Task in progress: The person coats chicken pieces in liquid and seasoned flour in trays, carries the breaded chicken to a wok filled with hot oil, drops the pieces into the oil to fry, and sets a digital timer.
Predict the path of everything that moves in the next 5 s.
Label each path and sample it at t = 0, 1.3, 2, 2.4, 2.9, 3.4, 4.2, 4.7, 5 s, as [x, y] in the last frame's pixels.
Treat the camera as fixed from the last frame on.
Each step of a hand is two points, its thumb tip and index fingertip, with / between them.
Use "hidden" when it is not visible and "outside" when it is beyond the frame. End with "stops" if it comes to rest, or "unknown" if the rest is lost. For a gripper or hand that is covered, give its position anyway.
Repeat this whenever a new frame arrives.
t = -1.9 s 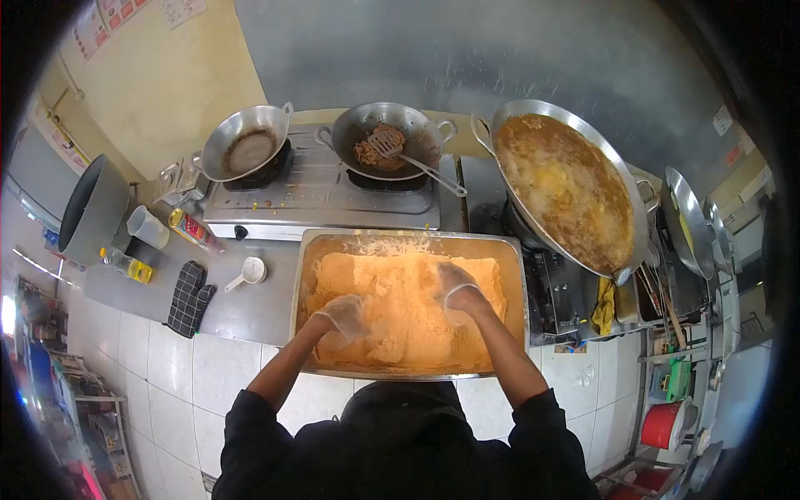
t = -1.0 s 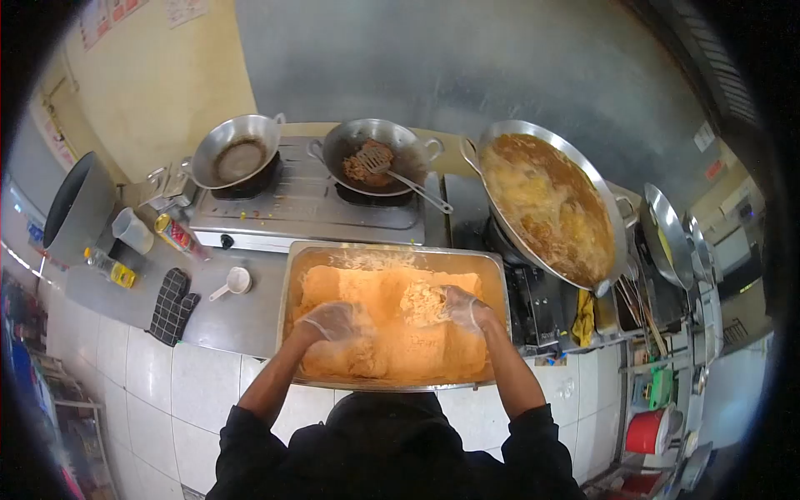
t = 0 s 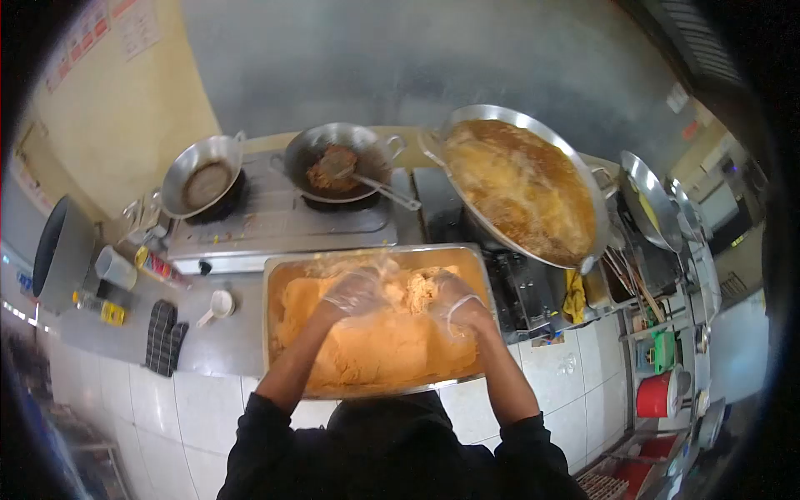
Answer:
breaded chicken piece: [421, 290] [562, 155] hidden hidden hidden hidden hidden hidden hidden
breaded chicken piece: [391, 282] [550, 140] hidden hidden hidden hidden hidden hidden hidden
breaded chicken piece: hidden hidden hidden hidden hidden hidden [407, 326] [430, 296] [412, 300]
left hand: [385, 292]/[389, 273] [538, 139]/[556, 129] [343, 328]/[331, 287] [337, 352]/[332, 333] [347, 334]/[344, 325] [345, 366]/[342, 360] [355, 350]/[343, 338] [358, 322]/[350, 322] [373, 335]/[370, 323]
right hand: [432, 303]/[431, 293] [564, 164]/[567, 160] [428, 334]/[421, 303] [380, 343]/[373, 329] [403, 311]/[399, 285] [390, 339]/[387, 325] [405, 340]/[405, 322] [420, 315]/[418, 293] [407, 319]/[407, 299]

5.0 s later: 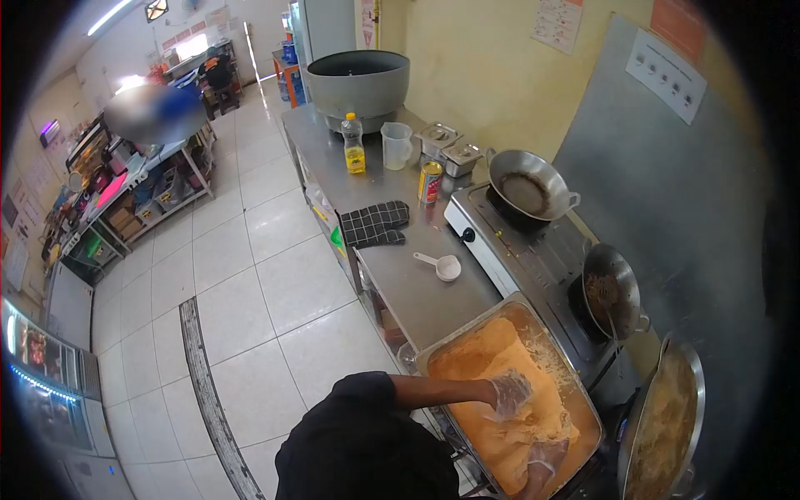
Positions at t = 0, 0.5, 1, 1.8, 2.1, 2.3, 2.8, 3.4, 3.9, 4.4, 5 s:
breaded chicken piece: [554, 425] [622, 444] [683, 477] [695, 424] hidden hidden hidden hidden hidden hidden hidden
breaded chicken piece: [530, 406] [586, 407] [687, 424] [695, 416] hidden hidden hidden hidden hidden hidden hidden
left hand: [511, 414]/[516, 405] [575, 409]/[581, 393] [687, 425]/[694, 407] [702, 405]/[708, 400] [725, 397]/[729, 394] [723, 397]/[723, 389] [539, 372]/[535, 370] [508, 366]/[506, 364] [505, 375]/[503, 373] [537, 418]/[547, 393] [519, 440]/[532, 434]
right hand: [538, 431]/[551, 421] [620, 447]/[643, 427] unknown

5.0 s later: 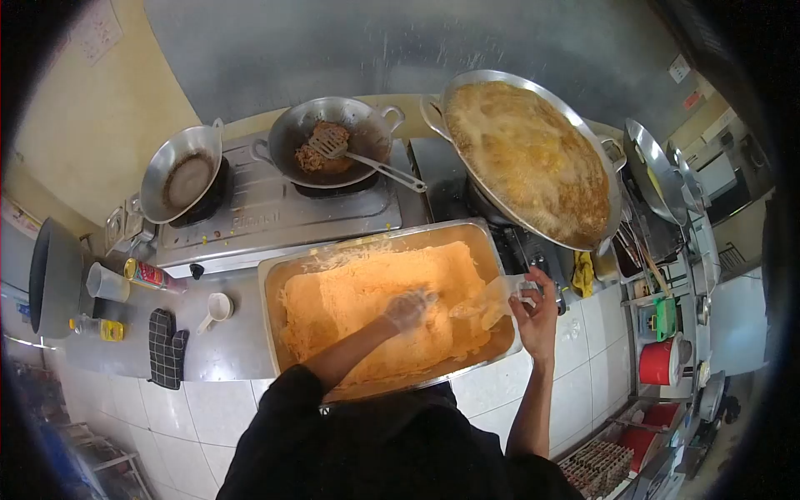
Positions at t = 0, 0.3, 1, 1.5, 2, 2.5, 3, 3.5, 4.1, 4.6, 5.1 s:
metal tray of orange seasoned flour: [388, 310] [388, 310] [388, 310] [388, 310] [388, 310] [384, 306] [399, 311] [512, 413] [601, 418] [646, 390] [676, 371]
left hand: [427, 314]/[429, 295] [376, 323]/[374, 311] [374, 291]/[382, 286] [373, 292]/[384, 292] [425, 358]/[426, 336] [300, 346]/[280, 333] [392, 342]/[373, 332] [564, 415]/[552, 406] [636, 393]/[628, 389] [674, 345]/[667, 344] [689, 336]/[684, 339]
right hand: [514, 301]/[532, 270] [509, 319]/[521, 292] [398, 359]/[415, 323] [386, 305]/[395, 276] [446, 298]/[453, 275] [523, 299]/[532, 299] [525, 346]/[512, 348] [592, 464]/[573, 465] [631, 471]/[618, 473] [663, 440]/[655, 441] [693, 404]/[687, 408]

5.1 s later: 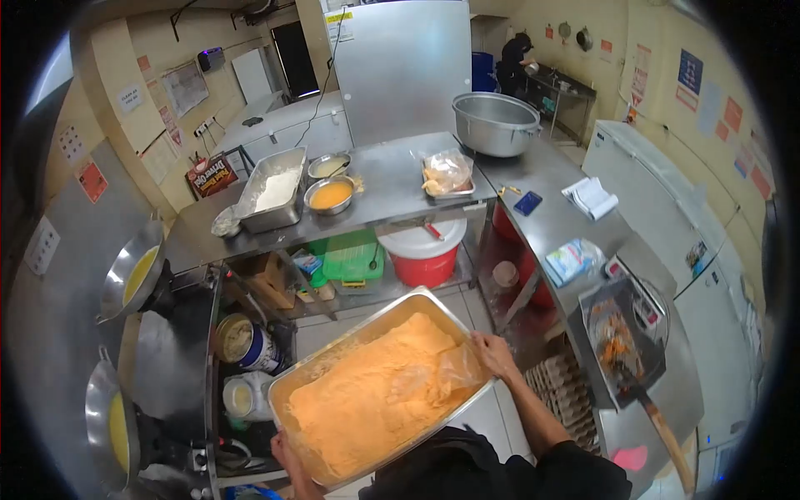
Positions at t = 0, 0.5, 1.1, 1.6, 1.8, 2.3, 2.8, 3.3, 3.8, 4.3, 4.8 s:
metal tray of orange seasoned flour: [379, 390] [356, 264] [376, 195] [383, 172] [384, 158] [403, 157] stops
left hand: [278, 428]/[287, 435] [281, 310]/[286, 318] [345, 231]/[349, 238] [373, 202]/[372, 206] [383, 184]/[382, 189] [417, 170]/[416, 173] [463, 220]/[487, 226] [482, 369]/[484, 361] [537, 413]/[533, 412] [618, 454]/[615, 453] [616, 472]/[617, 462]
right hand: [477, 334]/[482, 343] [410, 205]/[417, 220] [395, 146]/[400, 155] [393, 117]/[397, 121] [420, 115]/[421, 121] [458, 162]/[453, 167] [473, 222]/[481, 221] [604, 395]/[604, 382] outside [638, 471]/[638, 475] [646, 465]/[646, 469]

